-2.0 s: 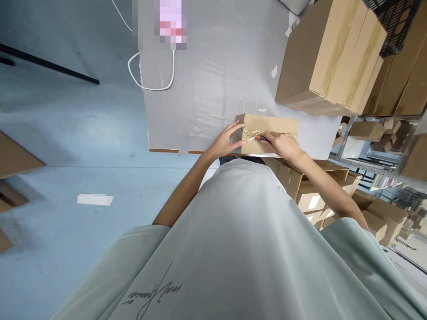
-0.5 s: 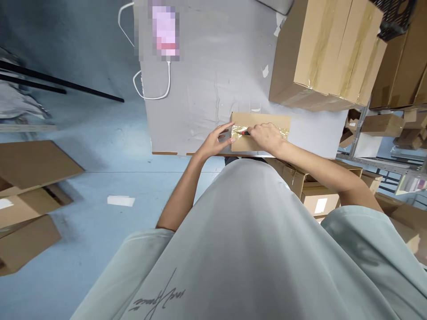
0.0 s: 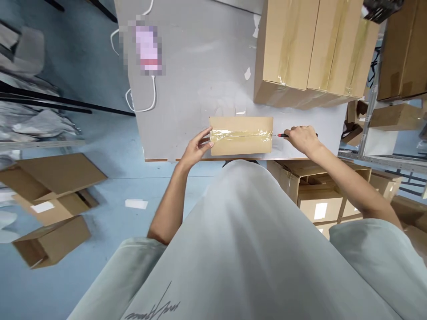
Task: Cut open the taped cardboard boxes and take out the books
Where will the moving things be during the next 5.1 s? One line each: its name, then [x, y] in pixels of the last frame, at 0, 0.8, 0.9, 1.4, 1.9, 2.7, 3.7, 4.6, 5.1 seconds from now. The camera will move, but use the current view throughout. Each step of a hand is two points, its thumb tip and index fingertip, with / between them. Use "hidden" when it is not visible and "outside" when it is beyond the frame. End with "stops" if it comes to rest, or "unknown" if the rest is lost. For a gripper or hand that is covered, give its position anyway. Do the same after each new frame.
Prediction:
small taped cardboard box: [242, 136] [258, 135] [264, 133] [258, 129] [259, 129] [258, 131] [257, 126] stops
red and black utility knife: [284, 135] [294, 132] [295, 132] [282, 133] [246, 147] [236, 149] [285, 140] [282, 138] [282, 137]
left hand: [214, 143]/[212, 127] [227, 132]/[224, 127] [237, 132]/[236, 129] [234, 120]/[234, 110] [235, 121]/[237, 112] [236, 122]/[237, 114] [274, 138]/[280, 129] stops

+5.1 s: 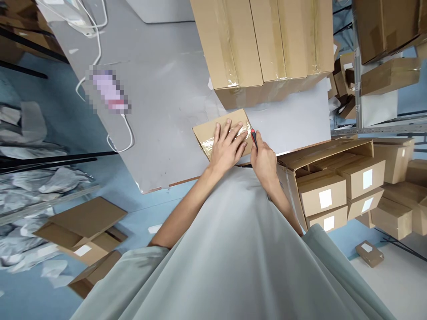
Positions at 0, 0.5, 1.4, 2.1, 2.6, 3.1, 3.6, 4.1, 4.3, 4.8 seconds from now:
small taped cardboard box: [223, 136] [225, 136] [204, 146] [211, 141] [213, 143] [218, 142] [220, 142] [214, 143] [213, 143] [225, 142]
red and black utility knife: [254, 139] [259, 144] [244, 133] [214, 139] [201, 147] [223, 142] [277, 131] [252, 133] [253, 135] [242, 139]
left hand: [245, 144]/[251, 132] [245, 142]/[248, 133] [166, 158]/[161, 147] [190, 156]/[185, 139] [196, 158]/[191, 140] [195, 158]/[191, 141] [195, 152]/[188, 140] [197, 147]/[173, 138] [192, 147]/[171, 138] [198, 142]/[198, 133]
right hand: [256, 146]/[256, 132] [262, 153]/[262, 142] [240, 135]/[244, 141] [211, 146]/[214, 136] [203, 150]/[205, 144] [227, 142]/[227, 142] [272, 134]/[272, 132] [244, 134]/[243, 135] [246, 133]/[244, 133] [245, 142]/[240, 128]

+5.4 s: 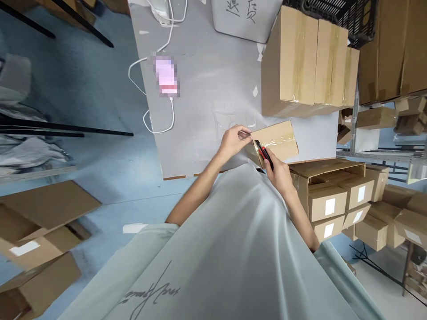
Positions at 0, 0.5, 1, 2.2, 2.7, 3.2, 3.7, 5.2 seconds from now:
small taped cardboard box: [274, 144] [274, 144] [274, 144] [267, 141] [262, 140] [261, 140] [262, 143] [245, 141]
red and black utility knife: [266, 155] [261, 157] [260, 156] [305, 154] [300, 143] [297, 144] [300, 144] [285, 136]
left hand: [250, 138]/[251, 134] [251, 137]/[251, 135] [251, 137]/[251, 134] [264, 127]/[260, 123] [291, 143]/[291, 137] [287, 143]/[289, 136] [287, 144]/[288, 139] unknown
right hand: [266, 160]/[264, 148] [264, 163]/[262, 150] [263, 164]/[262, 150] [303, 159]/[302, 144] [300, 149]/[297, 138] [296, 150]/[294, 139] [300, 158]/[296, 145] [282, 140]/[279, 139]

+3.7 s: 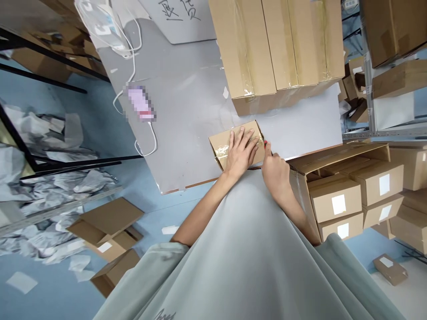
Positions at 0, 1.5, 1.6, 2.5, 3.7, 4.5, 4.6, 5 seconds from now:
small taped cardboard box: [237, 147] [224, 147] [224, 148] [220, 150] [220, 158] [210, 160] [210, 159] [200, 170]
red and black utility knife: [266, 145] [260, 135] [270, 134] [276, 148] stops
small pink picture book: hidden hidden hidden [210, 155] [210, 155] [211, 155] [208, 158] [182, 169]
white foam wrapping sleeve: hidden hidden hidden [216, 151] [216, 151] [217, 152] [214, 155] [195, 162]
right hand: [270, 161]/[267, 144] [257, 140]/[258, 138] [266, 139]/[268, 138] [227, 139]/[225, 134] [249, 159]/[254, 155] [226, 148]/[231, 143] [224, 150]/[228, 146] [205, 164]/[204, 153]

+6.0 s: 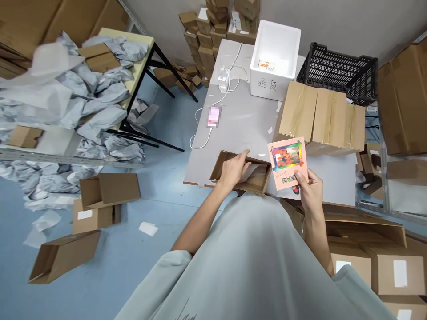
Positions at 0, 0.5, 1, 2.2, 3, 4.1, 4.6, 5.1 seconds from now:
small pink picture book: [288, 163] [280, 162] [271, 158] [277, 149] [271, 148] [269, 148] [267, 141] [263, 149]
white foam wrapping sleeve: [250, 172] [243, 166] stops
left hand: [248, 162]/[249, 154] [251, 135]/[254, 132] [265, 154]/[262, 155] [261, 153]/[258, 141] [263, 158]/[262, 145] [255, 154]/[256, 150] [262, 159]/[267, 153] [251, 148]/[253, 151]
right hand: [294, 170]/[293, 174] [288, 168]/[286, 170] [278, 141]/[279, 142] [279, 151]/[275, 150] [275, 153]/[271, 157] [273, 155]/[269, 151] [264, 156]/[264, 150] [276, 151]/[274, 165]

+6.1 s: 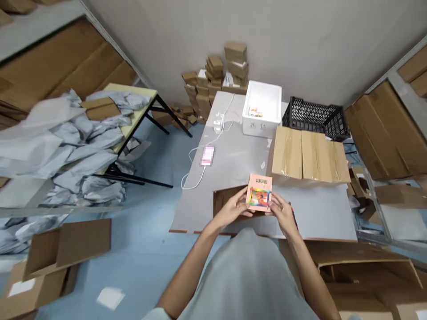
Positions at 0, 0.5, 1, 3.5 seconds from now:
small pink picture book: [259, 193] [263, 104] [263, 104] hidden
left hand: [253, 202]/[254, 184] [241, 106]/[236, 97] [215, 201]/[217, 206] outside
right hand: [268, 199]/[268, 187] [279, 116]/[279, 114] [270, 196]/[266, 196] unknown

